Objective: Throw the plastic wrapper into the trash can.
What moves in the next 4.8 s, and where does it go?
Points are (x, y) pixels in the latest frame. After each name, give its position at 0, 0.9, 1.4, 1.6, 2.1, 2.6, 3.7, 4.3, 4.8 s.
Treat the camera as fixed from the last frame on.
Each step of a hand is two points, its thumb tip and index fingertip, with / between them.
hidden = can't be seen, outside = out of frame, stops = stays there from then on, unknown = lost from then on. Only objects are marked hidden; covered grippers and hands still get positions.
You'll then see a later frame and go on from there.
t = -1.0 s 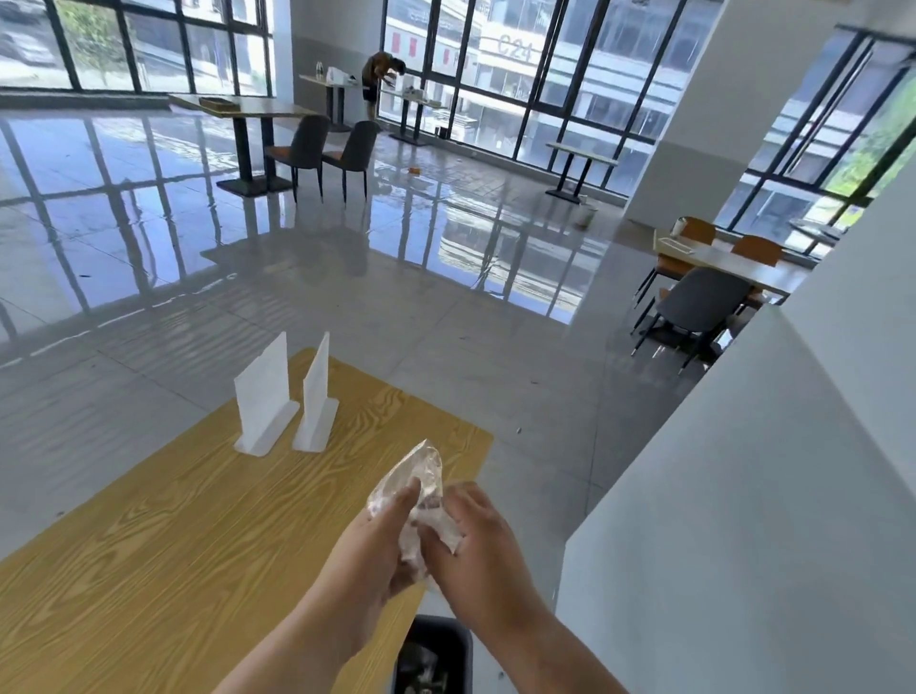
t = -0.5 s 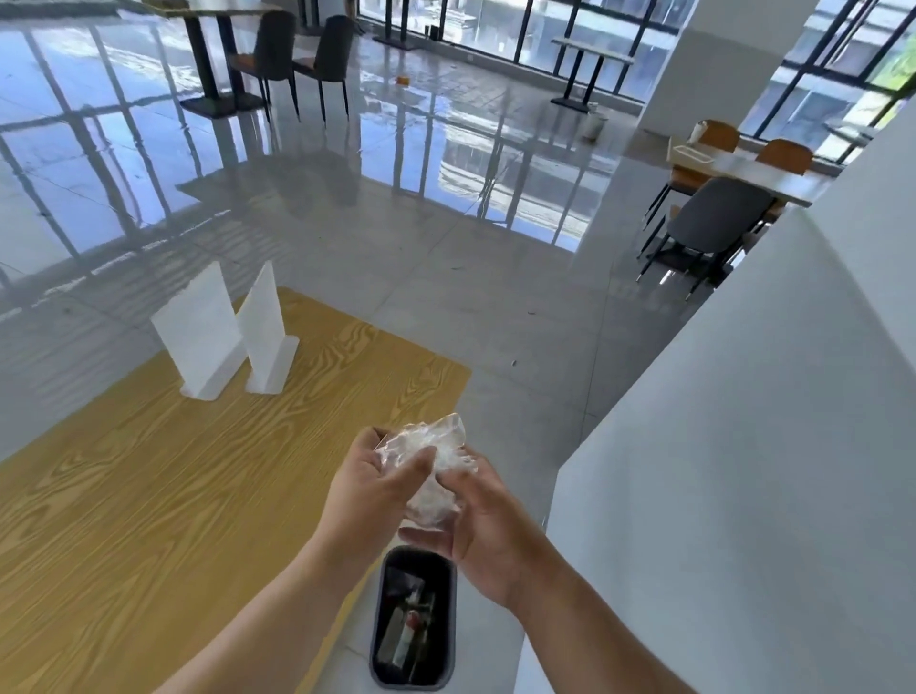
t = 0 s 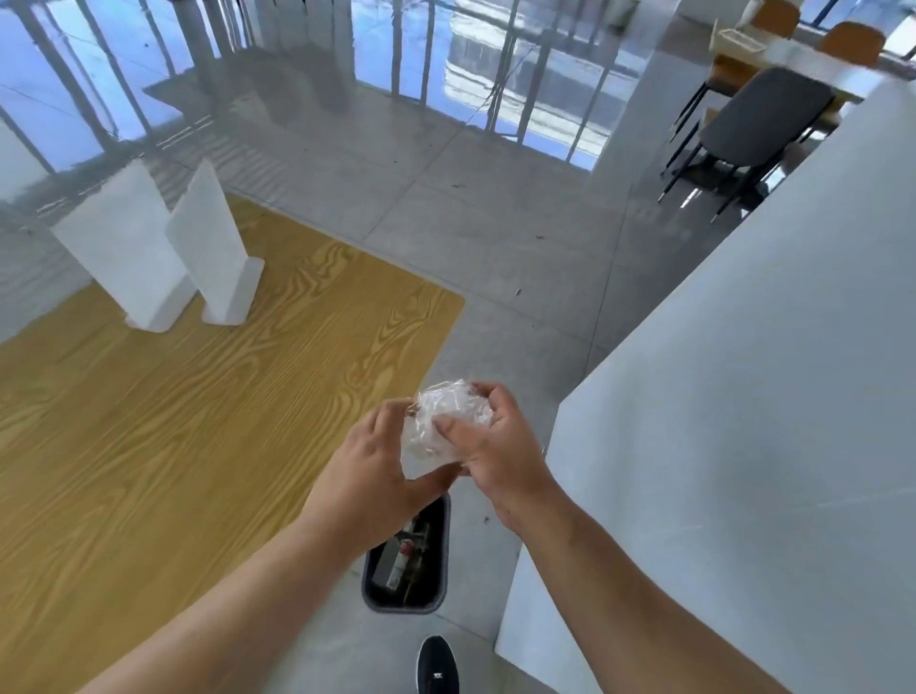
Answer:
clear crumpled plastic wrapper: (444, 419) (426, 464) (414, 477) (411, 482) (403, 498) (406, 513) (408, 551) (404, 542) (404, 542)
left hand: (459, 466)/(414, 403) (385, 452)/(348, 401) (394, 431)/(367, 379) stops
right hand: (437, 416)/(458, 391) (430, 472)/(442, 448) (418, 489)/(425, 467) (415, 497)/(420, 476) (408, 512)/(411, 493) (412, 533)/(417, 500) (397, 548)/(409, 519) (395, 550)/(409, 524) (394, 550)/(419, 523)

